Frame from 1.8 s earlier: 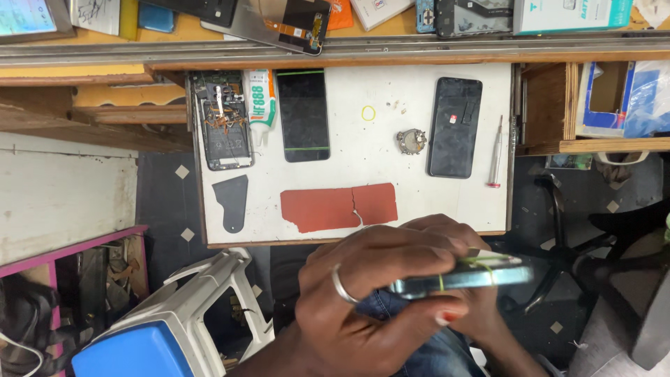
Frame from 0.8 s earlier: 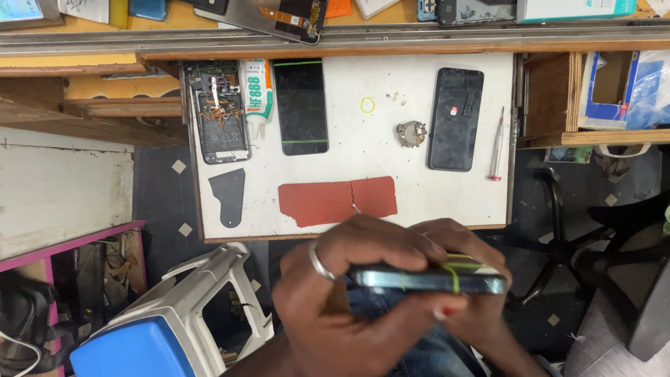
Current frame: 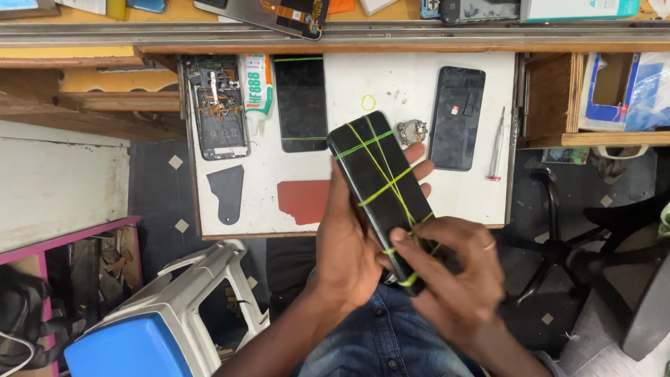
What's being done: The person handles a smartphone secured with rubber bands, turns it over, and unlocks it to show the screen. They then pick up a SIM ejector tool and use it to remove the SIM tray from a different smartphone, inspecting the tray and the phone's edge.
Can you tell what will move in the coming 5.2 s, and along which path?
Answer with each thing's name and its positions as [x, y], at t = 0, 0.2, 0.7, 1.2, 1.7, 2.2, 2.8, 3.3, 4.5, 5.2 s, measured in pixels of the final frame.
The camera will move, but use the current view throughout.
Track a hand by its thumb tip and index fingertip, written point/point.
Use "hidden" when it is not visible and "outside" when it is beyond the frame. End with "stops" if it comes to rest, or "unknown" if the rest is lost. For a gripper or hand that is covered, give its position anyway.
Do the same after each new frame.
smartphone wrapped in crisscrossed rubber bands: [385, 197] [380, 201] [381, 218] [390, 214] [401, 218] [397, 219] [385, 218] [390, 208] [384, 211] [381, 221]
left hand: [326, 164]/[394, 145] [304, 151]/[408, 138] [313, 155]/[412, 152] [326, 160]/[416, 158] [342, 171]/[420, 171] [338, 169]/[419, 174] [327, 175]/[408, 173] [343, 187]/[404, 177] [323, 173]/[405, 170] [317, 175]/[406, 175]
right hand: [387, 263]/[401, 233] [385, 316]/[406, 256] [423, 263]/[437, 221] [409, 255]/[433, 207] [406, 234]/[434, 209] [409, 248]/[431, 212] [417, 241]/[427, 227] [404, 249]/[414, 239] [398, 247]/[410, 237] [407, 226]/[428, 229]

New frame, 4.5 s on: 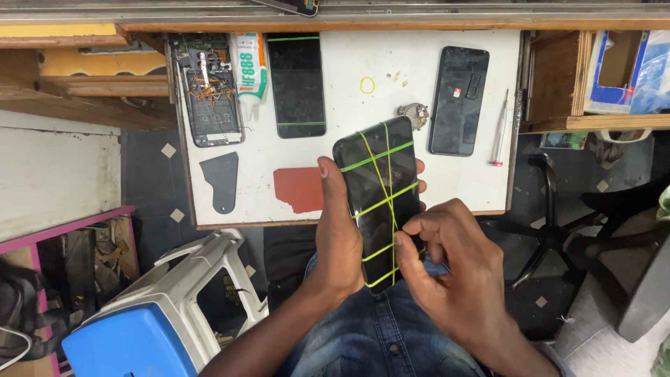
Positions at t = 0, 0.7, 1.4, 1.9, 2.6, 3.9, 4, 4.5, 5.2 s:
smartphone wrapped in crisscrossed rubber bands: [383, 201] [380, 212] [379, 209] [385, 208] [387, 205] [397, 206] [396, 206] [394, 206] [384, 204]
left hand: [317, 162]/[405, 158] [311, 164]/[406, 163] [307, 155]/[405, 148] [316, 147]/[413, 145] [321, 146]/[414, 143] [337, 159]/[422, 165] [336, 158]/[421, 165] [335, 157]/[423, 161] [317, 151]/[412, 150]
right hand: [398, 239]/[410, 228] [407, 217]/[429, 220] [432, 218]/[432, 199] [444, 218]/[442, 204] [409, 267]/[416, 197] [400, 225]/[409, 192] [401, 227]/[410, 193] [418, 227]/[420, 192] [412, 263]/[413, 194]

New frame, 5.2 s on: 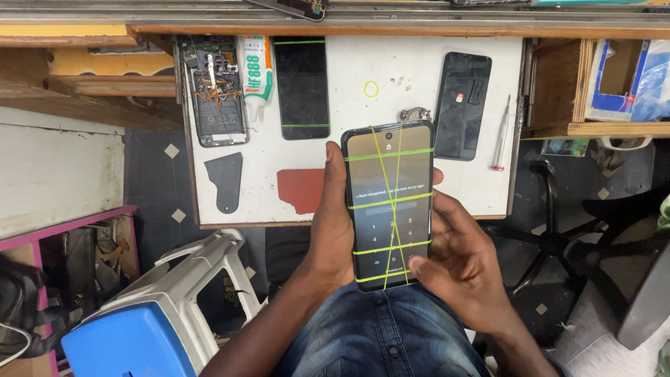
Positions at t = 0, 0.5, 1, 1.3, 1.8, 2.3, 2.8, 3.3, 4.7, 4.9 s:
left hand: [324, 150]/[418, 151] [322, 145]/[417, 146] [327, 143]/[421, 143] [325, 143]/[416, 141] [326, 144]/[418, 144] [323, 141]/[416, 141] [323, 140]/[417, 142] [322, 148]/[424, 156] [328, 158]/[420, 165] [323, 158]/[417, 166]
right hand: [416, 263]/[417, 195] [418, 271]/[426, 190] [402, 290]/[425, 183] [397, 292]/[417, 183] [397, 274]/[420, 184] [393, 277]/[417, 184] [396, 268]/[411, 185] [450, 239]/[405, 215] [401, 264]/[410, 197] [436, 254]/[455, 183]

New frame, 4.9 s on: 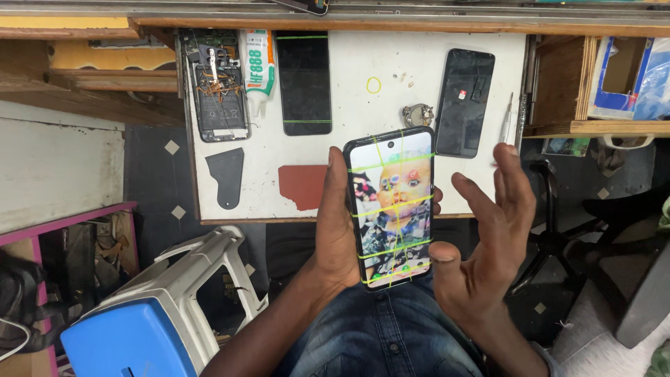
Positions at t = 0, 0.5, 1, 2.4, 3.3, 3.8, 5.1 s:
smartphone wrapped in crisscrossed rubber bands: [392, 207] [393, 209] [392, 208] [391, 208] [381, 194] [409, 201] [422, 216]
left hand: [325, 153]/[419, 161] [328, 154]/[415, 159] [322, 149]/[424, 161] [320, 144]/[427, 160] [314, 150]/[404, 166] [409, 175]/[385, 158] [445, 244]/[350, 96]
right hand: [438, 247]/[456, 177] [404, 260]/[418, 193] [436, 253]/[454, 178] [513, 212]/[461, 169] [375, 265]/[430, 173] [434, 271]/[385, 220] [471, 322]/[384, 235]

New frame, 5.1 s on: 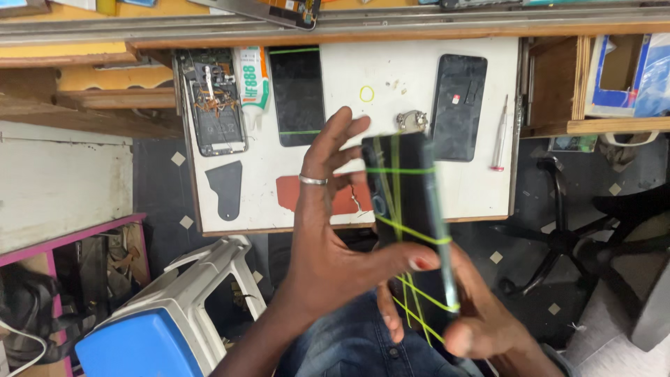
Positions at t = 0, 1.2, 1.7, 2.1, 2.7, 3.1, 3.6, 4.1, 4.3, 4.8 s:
smartphone wrapped in crisscrossed rubber bands: [410, 236] [349, 92] [348, 104] stops
left hand: [433, 263]/[337, 120] [326, 156]/[299, 137] [325, 155]/[298, 138] [324, 153]/[296, 136] [323, 154]/[296, 136] [323, 155]/[296, 137] [329, 160]/[312, 136] [354, 173]/[345, 152] [356, 173]/[344, 150] [354, 168]/[336, 145]
right hand: [462, 339]/[380, 248] [328, 134]/[383, 88] [355, 158]/[378, 91] [358, 156]/[373, 108] [362, 156]/[369, 119] [386, 103]/[385, 92] [386, 91]/[382, 93] [378, 86]/[377, 85] [373, 96]/[379, 85] [414, 137]/[415, 106]

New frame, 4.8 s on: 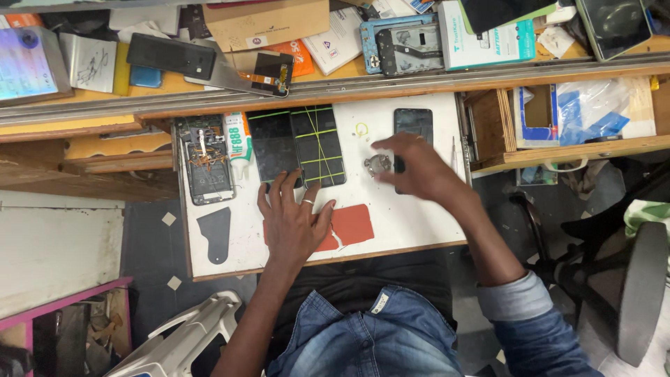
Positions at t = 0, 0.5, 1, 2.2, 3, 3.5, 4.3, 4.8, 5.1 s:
small round metal part: [378, 164] [385, 167] [379, 182] [369, 198] [380, 203] [386, 208] [342, 199] [362, 191] [343, 196]
torn red sheet: [339, 227] [339, 227] [339, 227] [339, 227] [339, 227] [322, 221] [314, 225] [320, 223] [320, 224]
left hand: [332, 204]/[315, 186] [329, 203]/[315, 185] [330, 203]/[313, 186] [287, 202]/[283, 195] [291, 240]/[279, 230] [333, 254]/[323, 211] [330, 254]/[316, 229] [330, 256]/[323, 230] [331, 255]/[326, 230]
right hand: [380, 174]/[377, 148] [382, 181]/[374, 159] [382, 194]/[376, 170] [373, 212]/[367, 186] [382, 220]/[382, 191] [386, 225]/[388, 198] [352, 212]/[338, 188] [367, 205]/[358, 180] [361, 205]/[337, 190]

